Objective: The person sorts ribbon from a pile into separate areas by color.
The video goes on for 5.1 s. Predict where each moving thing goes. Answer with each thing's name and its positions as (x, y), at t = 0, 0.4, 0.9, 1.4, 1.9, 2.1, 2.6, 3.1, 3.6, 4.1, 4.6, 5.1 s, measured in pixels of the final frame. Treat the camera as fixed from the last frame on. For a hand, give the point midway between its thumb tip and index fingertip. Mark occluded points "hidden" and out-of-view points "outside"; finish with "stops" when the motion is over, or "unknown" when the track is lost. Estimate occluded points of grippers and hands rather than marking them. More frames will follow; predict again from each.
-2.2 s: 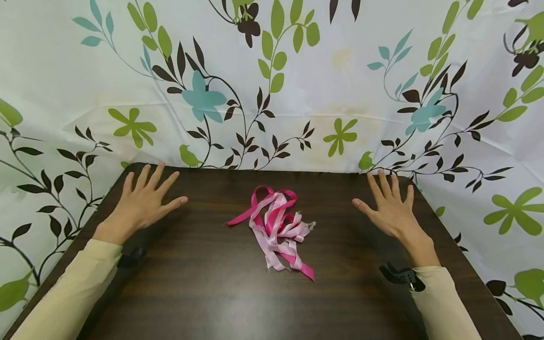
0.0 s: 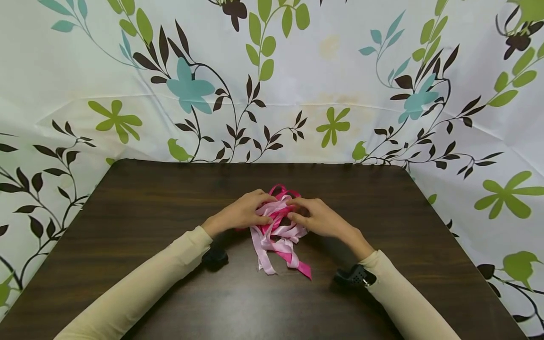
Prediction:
shorter hot pink ribbon: (280, 214) (285, 216) (292, 214) (292, 207) (298, 196) (296, 190) (293, 180) (295, 179) (296, 187) (291, 184) (286, 176) (279, 171)
left hand: (272, 213) (277, 217) (281, 210) (291, 203) (283, 197) (276, 195) (253, 181) (237, 177) (248, 189) (225, 180) (206, 169) (196, 168)
right hand: (286, 212) (297, 216) (304, 217) (306, 206) (312, 200) (316, 198) (329, 192) (346, 194) (352, 190) (357, 193) (355, 188) (361, 171)

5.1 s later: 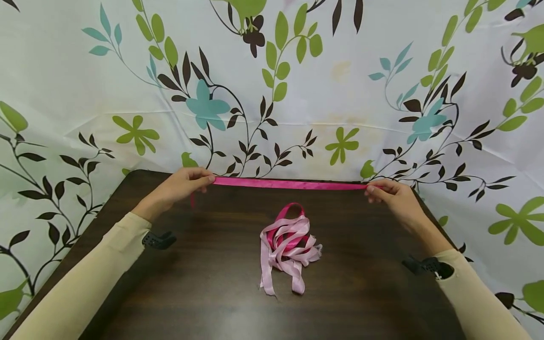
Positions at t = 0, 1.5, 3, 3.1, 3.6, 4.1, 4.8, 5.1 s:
shorter hot pink ribbon: (289, 185) (277, 190) (268, 192) stops
left hand: (210, 180) (196, 183) (214, 199) (216, 201) (224, 209) (230, 215) (283, 214) (282, 215)
right hand: (369, 188) (353, 192) (319, 196) (311, 199) (298, 207) (302, 208) (301, 208) (306, 206)

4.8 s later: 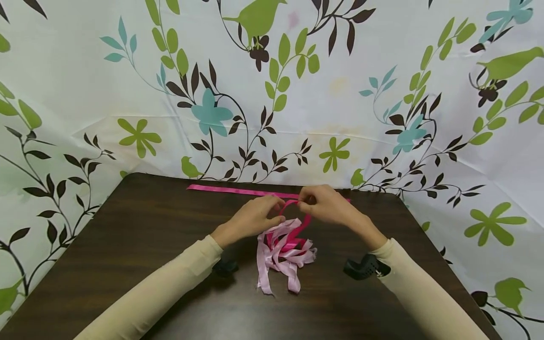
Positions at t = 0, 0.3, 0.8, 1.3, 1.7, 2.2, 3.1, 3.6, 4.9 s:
longer hot pink ribbon: (292, 202) (294, 201) (294, 204) (293, 195) (292, 194) (286, 195) (282, 196) (278, 196) (273, 201)
left hand: (281, 215) (280, 215) (264, 212) (235, 198) (215, 196) (189, 189) (176, 188) (176, 188) (171, 185)
right hand: (298, 209) (304, 206) (323, 201) (346, 196) (368, 199) (383, 203) (381, 205) (370, 204) (368, 205)

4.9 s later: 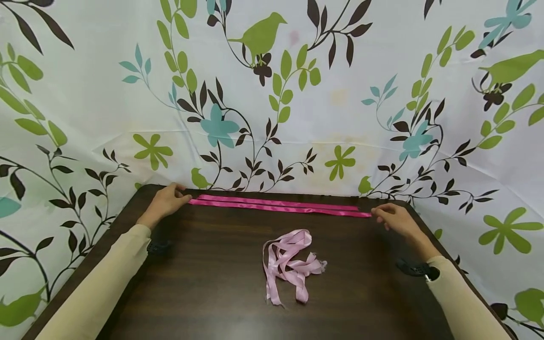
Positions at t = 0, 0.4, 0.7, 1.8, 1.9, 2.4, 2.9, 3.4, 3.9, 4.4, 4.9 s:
light pink ribbon: (289, 235) (289, 235) (289, 235) (290, 234) (287, 235) (283, 239) (279, 226) (279, 217) (275, 213) stops
left hand: (182, 194) (190, 195) (215, 210) (266, 244) (267, 242) (269, 242) (251, 227) (234, 219) (209, 213) (197, 212) (192, 212)
right hand: (376, 212) (374, 217) (364, 221) (308, 225) (302, 226) (287, 240) (303, 232) (322, 222) (335, 219) (348, 218) (350, 222)

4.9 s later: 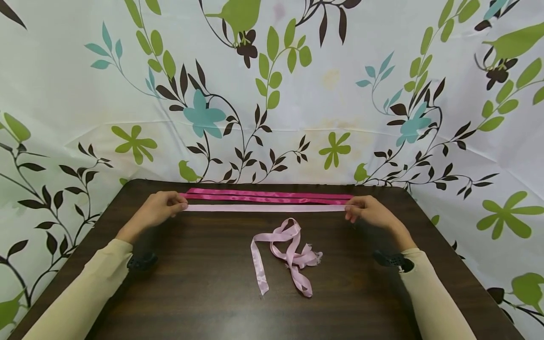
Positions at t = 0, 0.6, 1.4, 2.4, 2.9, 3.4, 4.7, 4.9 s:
light pink ribbon: (279, 236) (279, 236) (279, 236) (276, 239) (279, 242) (285, 252) (277, 224) (273, 220)
left hand: (180, 208) (179, 211) (171, 205) (252, 233) (267, 248) (260, 261) (189, 227) (177, 223)
right hand: (346, 212) (350, 222) (357, 221) (299, 230) (292, 244) (310, 254) (359, 232) (365, 228)

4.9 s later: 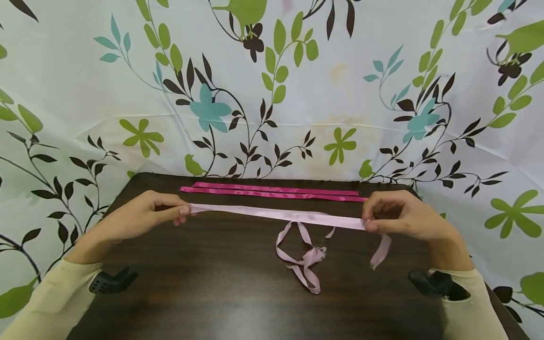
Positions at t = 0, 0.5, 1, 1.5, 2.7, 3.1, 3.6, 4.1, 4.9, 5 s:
light pink ribbon: (278, 214) (274, 201) (266, 196) (253, 198) (252, 212) stops
light pink ribbon: (306, 263) (306, 263) (306, 263) (306, 263) (306, 263) (306, 263) (306, 263) (306, 261) (309, 251) (307, 252)
left hand: (183, 216) (173, 196) (158, 186) (148, 189) (158, 207) (157, 204) (158, 193) (177, 195) (249, 221) (264, 224)
right hand: (369, 225) (370, 212) (369, 207) (353, 209) (339, 219) (342, 218) (333, 221) (310, 262) (306, 233) (304, 235)

